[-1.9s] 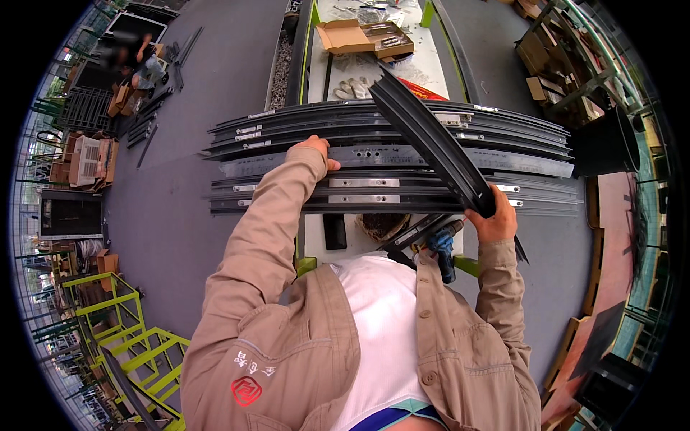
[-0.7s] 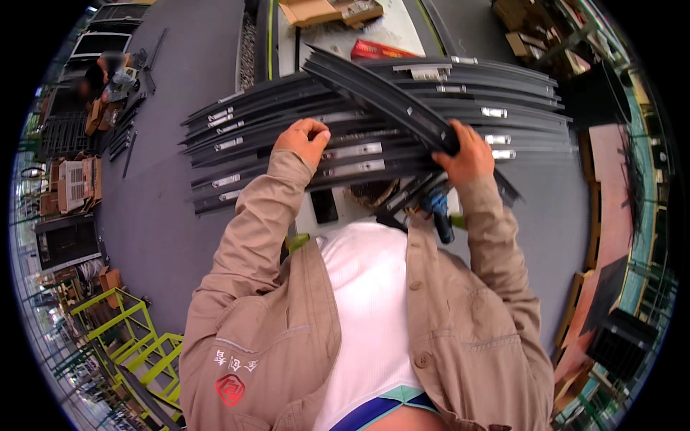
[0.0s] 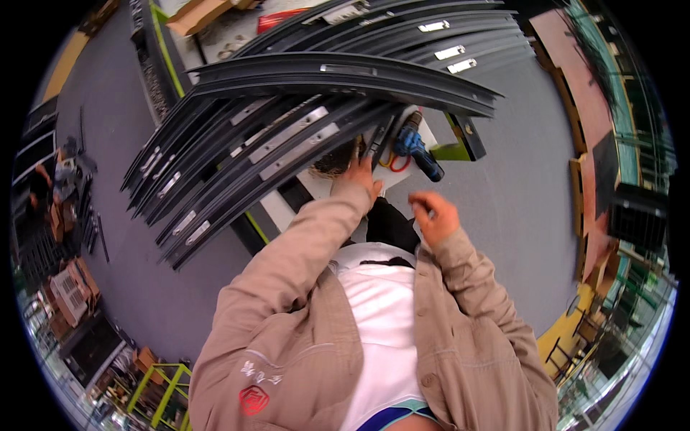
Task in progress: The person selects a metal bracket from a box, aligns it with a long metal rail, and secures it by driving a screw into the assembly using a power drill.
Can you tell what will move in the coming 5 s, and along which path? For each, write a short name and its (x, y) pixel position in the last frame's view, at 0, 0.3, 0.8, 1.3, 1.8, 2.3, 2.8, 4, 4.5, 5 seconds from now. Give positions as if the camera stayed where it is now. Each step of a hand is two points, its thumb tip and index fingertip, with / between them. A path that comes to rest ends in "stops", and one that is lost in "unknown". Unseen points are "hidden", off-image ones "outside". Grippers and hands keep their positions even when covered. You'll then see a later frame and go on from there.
short dark metal rail: (381, 138) (405, 126) (395, 223) (480, 325) (499, 326) (466, 293) (315, 201) (375, 202) (377, 188) (346, 178)
blue cordless power drill: (411, 142) (411, 142) (411, 142) (411, 142) (411, 142) (411, 142) (411, 142) (406, 138) (449, 176) (443, 192)
left hand: (379, 182)/(367, 158) (380, 151)/(358, 128) (335, 248)/(315, 231) (393, 323)/(365, 287) (409, 320)/(381, 281) (352, 293)/(331, 261) (254, 216)/(235, 180) (347, 255)/(331, 241) (353, 215)/(342, 199) (343, 196)/(332, 182)
right hand: (416, 205)/(413, 197) (445, 269)/(443, 262) (455, 254)/(451, 246) (442, 266)/(428, 251) (456, 265)/(441, 253) (428, 246)/(419, 234) (396, 181)/(391, 162) (409, 159)/(418, 123) (463, 197)/(453, 155) (456, 219)/(450, 176)

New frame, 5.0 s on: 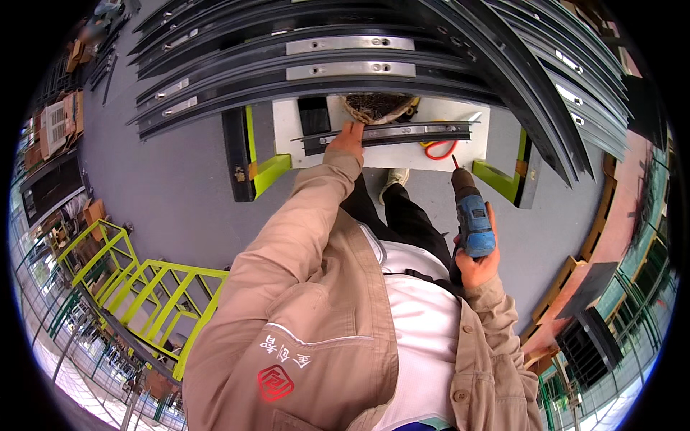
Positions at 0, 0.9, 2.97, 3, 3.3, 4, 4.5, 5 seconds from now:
short dark metal rail: (388, 135) (373, 157) (352, 152) (352, 153) (353, 152) stops
blue cordless power drill: (471, 215) (457, 227) (416, 167) (415, 166) (398, 158) (411, 161) (412, 164) (430, 176)
left hand: (363, 149)/(360, 127) (341, 166)/(348, 144) (357, 163)/(365, 141) (358, 163)/(366, 141) (358, 163)/(366, 141) (358, 164)/(367, 141) (399, 162)/(403, 153) (399, 159)/(402, 160)
right hand: (464, 248)/(485, 204) (451, 251)/(473, 210) (427, 190)/(438, 182) (427, 190)/(438, 182) (421, 180)/(429, 160) (433, 184)/(437, 174) (428, 186)/(436, 178) (443, 203)/(443, 189)

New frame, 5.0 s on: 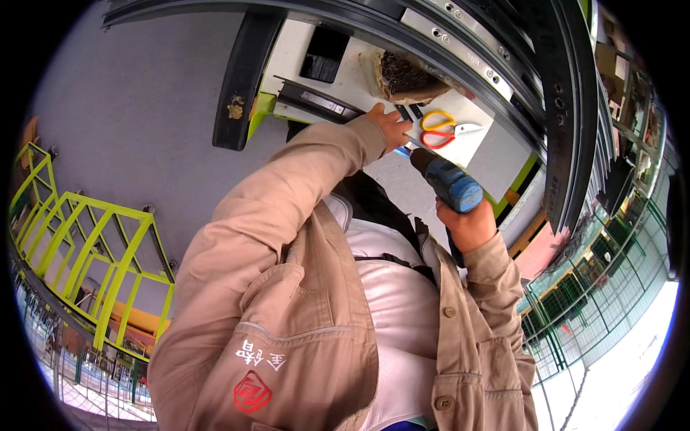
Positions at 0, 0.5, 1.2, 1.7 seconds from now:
blue cordless power drill: (447, 180) (440, 183) (438, 165) (436, 160)
right hand: (441, 205)/(443, 192) (428, 206)/(436, 198) (432, 186)/(438, 184) (432, 182)/(438, 178)

